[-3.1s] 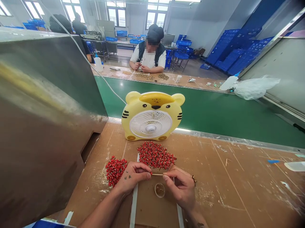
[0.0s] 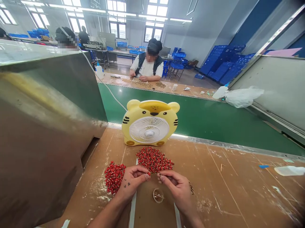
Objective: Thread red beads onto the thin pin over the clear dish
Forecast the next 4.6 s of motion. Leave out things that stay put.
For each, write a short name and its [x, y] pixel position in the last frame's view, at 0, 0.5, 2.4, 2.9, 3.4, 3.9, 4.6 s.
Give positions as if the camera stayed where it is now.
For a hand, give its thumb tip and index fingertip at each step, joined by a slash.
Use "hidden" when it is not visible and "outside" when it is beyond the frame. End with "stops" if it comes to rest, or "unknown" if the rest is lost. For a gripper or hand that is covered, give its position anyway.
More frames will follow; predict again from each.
thin wooden stick: [159, 196] [159, 196] [159, 196] [160, 196] [159, 192] [158, 195] [158, 181]
small metal pin: [159, 175] [150, 174] hidden hidden hidden hidden hidden
right hand: [162, 176]/[159, 175] [151, 174]/[150, 176] [177, 159]/[173, 161] [165, 200]/[163, 201] [162, 191]/[160, 196] [164, 193]/[164, 200] [166, 179]/[166, 187]

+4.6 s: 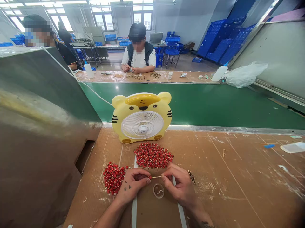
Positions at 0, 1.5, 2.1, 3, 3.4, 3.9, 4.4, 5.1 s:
thin wooden stick: [157, 177] [158, 189] stops
left hand: [151, 180]/[150, 178] [150, 177]/[149, 174] [147, 177]/[146, 176] [146, 178]/[146, 175] [146, 177]/[147, 176] [140, 171]/[139, 160] unknown
right hand: [164, 175]/[165, 182] [198, 185]/[196, 189] [152, 176]/[152, 176] [147, 176]/[146, 178] [147, 177]/[144, 181] [162, 158]/[160, 160] [175, 159]/[171, 161] [160, 192]/[160, 196]

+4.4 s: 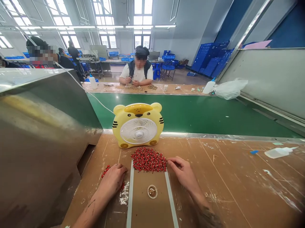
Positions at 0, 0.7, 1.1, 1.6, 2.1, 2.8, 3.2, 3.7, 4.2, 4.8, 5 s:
thin wooden stick: [152, 191] [153, 192] [153, 191] [156, 187] [150, 179] [155, 183] [154, 193] [154, 179] [151, 179] [153, 192] [153, 192]
right hand: [168, 163]/[165, 165] [154, 193]/[155, 198] [155, 191]/[157, 198] [160, 185]/[159, 190] [155, 178]/[155, 184] [158, 180]/[159, 187] [155, 189]/[156, 197] [160, 178]/[159, 182] [157, 178]/[156, 182] [181, 176]/[178, 178] [185, 183]/[180, 183]

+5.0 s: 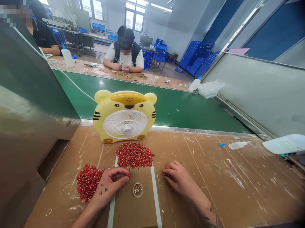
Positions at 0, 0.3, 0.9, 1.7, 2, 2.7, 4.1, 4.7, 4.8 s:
small metal pin: hidden hidden [154, 164] [129, 174] [130, 174] [130, 174] hidden hidden hidden
left hand: [130, 178]/[128, 175] [129, 178]/[128, 175] [129, 178]/[129, 176] [129, 177]/[128, 175] [129, 178]/[128, 175] [127, 178]/[128, 175] [125, 159]/[123, 154] [101, 172]/[105, 174] [102, 179]/[108, 180]
right hand: [168, 176]/[163, 176] [166, 175]/[166, 180] [157, 171]/[154, 170] [130, 176]/[130, 179] [132, 176]/[131, 178] [131, 176]/[128, 178] [149, 164]/[147, 167] [146, 179]/[145, 184] [143, 185]/[142, 185]

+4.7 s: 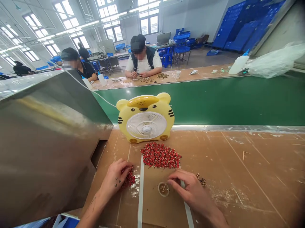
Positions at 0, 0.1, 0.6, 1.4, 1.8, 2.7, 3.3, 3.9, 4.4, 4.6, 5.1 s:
thin wooden stick: [164, 187] [164, 187] [164, 187] [165, 188] [162, 189] [160, 173] [163, 189] stops
left hand: [129, 167]/[132, 169] [129, 173]/[135, 175] [133, 178]/[136, 185] [152, 172]/[152, 169] [153, 173]/[153, 171] [155, 175]/[154, 172] [153, 173]/[153, 170] [153, 172]/[153, 169] [155, 175]/[155, 172] stops
right hand: [169, 179]/[170, 184] [167, 184]/[166, 185] [164, 184]/[165, 186] [163, 185]/[167, 193] [162, 186]/[167, 195] [165, 170]/[168, 179] [195, 171]/[193, 173] [199, 178]/[198, 184] [161, 173]/[157, 175] [157, 174]/[155, 175] [157, 175]/[154, 178]

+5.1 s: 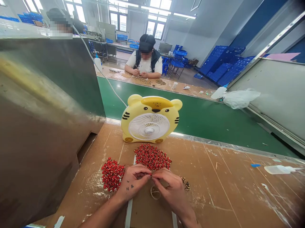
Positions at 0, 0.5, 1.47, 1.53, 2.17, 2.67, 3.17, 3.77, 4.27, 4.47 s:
right hand: [155, 178]/[152, 181] [154, 176]/[149, 178] [156, 179]/[154, 183] [156, 178]/[154, 181] [169, 161]/[166, 161] [162, 195]/[160, 197] [161, 190]/[160, 195] [159, 189]/[159, 195] stops

